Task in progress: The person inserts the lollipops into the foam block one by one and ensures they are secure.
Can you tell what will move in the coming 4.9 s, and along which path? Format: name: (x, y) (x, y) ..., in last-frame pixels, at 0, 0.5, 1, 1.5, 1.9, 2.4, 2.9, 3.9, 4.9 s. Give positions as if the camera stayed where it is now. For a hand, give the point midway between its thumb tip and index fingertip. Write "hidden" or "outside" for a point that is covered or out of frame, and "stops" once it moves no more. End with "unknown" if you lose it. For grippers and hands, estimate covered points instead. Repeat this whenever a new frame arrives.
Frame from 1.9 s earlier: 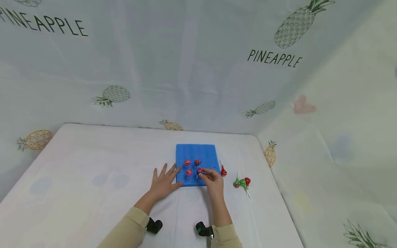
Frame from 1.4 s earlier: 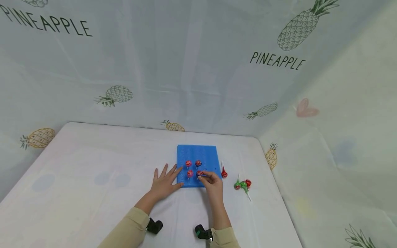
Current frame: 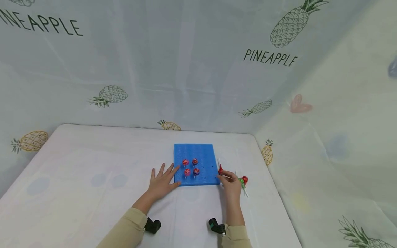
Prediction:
red lollipop: (221, 171) (221, 171) (221, 171) (221, 169) (216, 170) (212, 168) (211, 163) (209, 160) (206, 160)
right hand: (222, 175) (223, 174) (222, 174) (221, 172) (215, 173) (213, 171) (212, 166) (209, 161) (206, 161)

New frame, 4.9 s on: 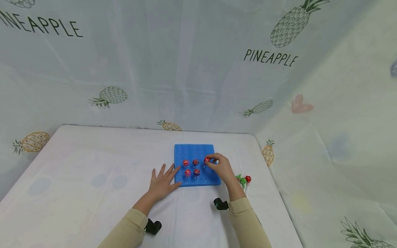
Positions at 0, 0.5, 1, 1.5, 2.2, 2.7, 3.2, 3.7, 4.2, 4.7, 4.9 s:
right hand: (206, 162) (205, 161) (204, 162) (212, 163) (236, 174) (249, 180) (248, 181) (248, 182) (249, 183) (253, 180) (252, 176)

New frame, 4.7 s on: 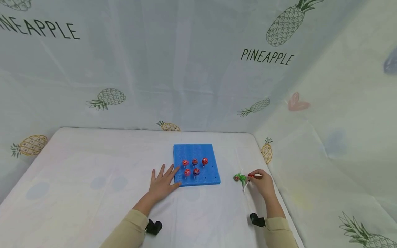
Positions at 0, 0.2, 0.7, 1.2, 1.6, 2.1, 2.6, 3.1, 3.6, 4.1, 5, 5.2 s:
red lollipop: (251, 176) (250, 173) (239, 169) (229, 168) (222, 167) (217, 168) (214, 168) (211, 168) (209, 168) stops
right hand: (252, 178) (251, 175) (241, 170) (229, 168) (221, 168) (214, 170) (212, 170) (210, 171) stops

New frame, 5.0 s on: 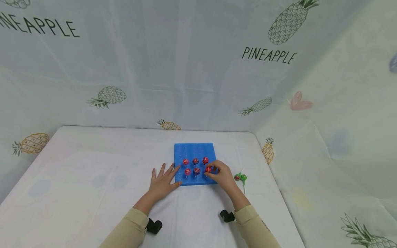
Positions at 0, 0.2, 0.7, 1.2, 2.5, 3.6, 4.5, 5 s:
green and red lollipop: (237, 177) (237, 177) (238, 177) (238, 178) (238, 177) (233, 167) (221, 161) (218, 159)
right hand: (206, 172) (208, 172) (224, 174) (235, 179) (238, 180) (233, 170) (222, 162) (220, 160)

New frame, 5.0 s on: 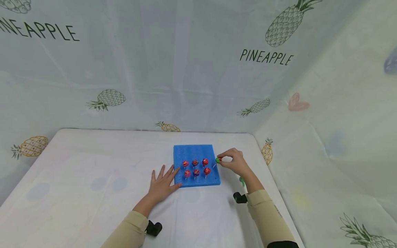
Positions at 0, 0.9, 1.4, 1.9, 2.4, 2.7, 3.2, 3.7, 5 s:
right hand: (219, 161) (218, 161) (216, 162) (215, 162) (226, 165) (233, 171) (240, 177) (243, 181) (244, 183)

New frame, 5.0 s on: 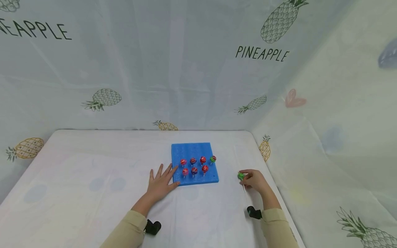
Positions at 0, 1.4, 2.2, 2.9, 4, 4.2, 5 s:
green lollipop: (241, 176) (226, 165) (220, 167) (218, 167) stops
right hand: (242, 181) (226, 166) (220, 168) (219, 169) (218, 171) stops

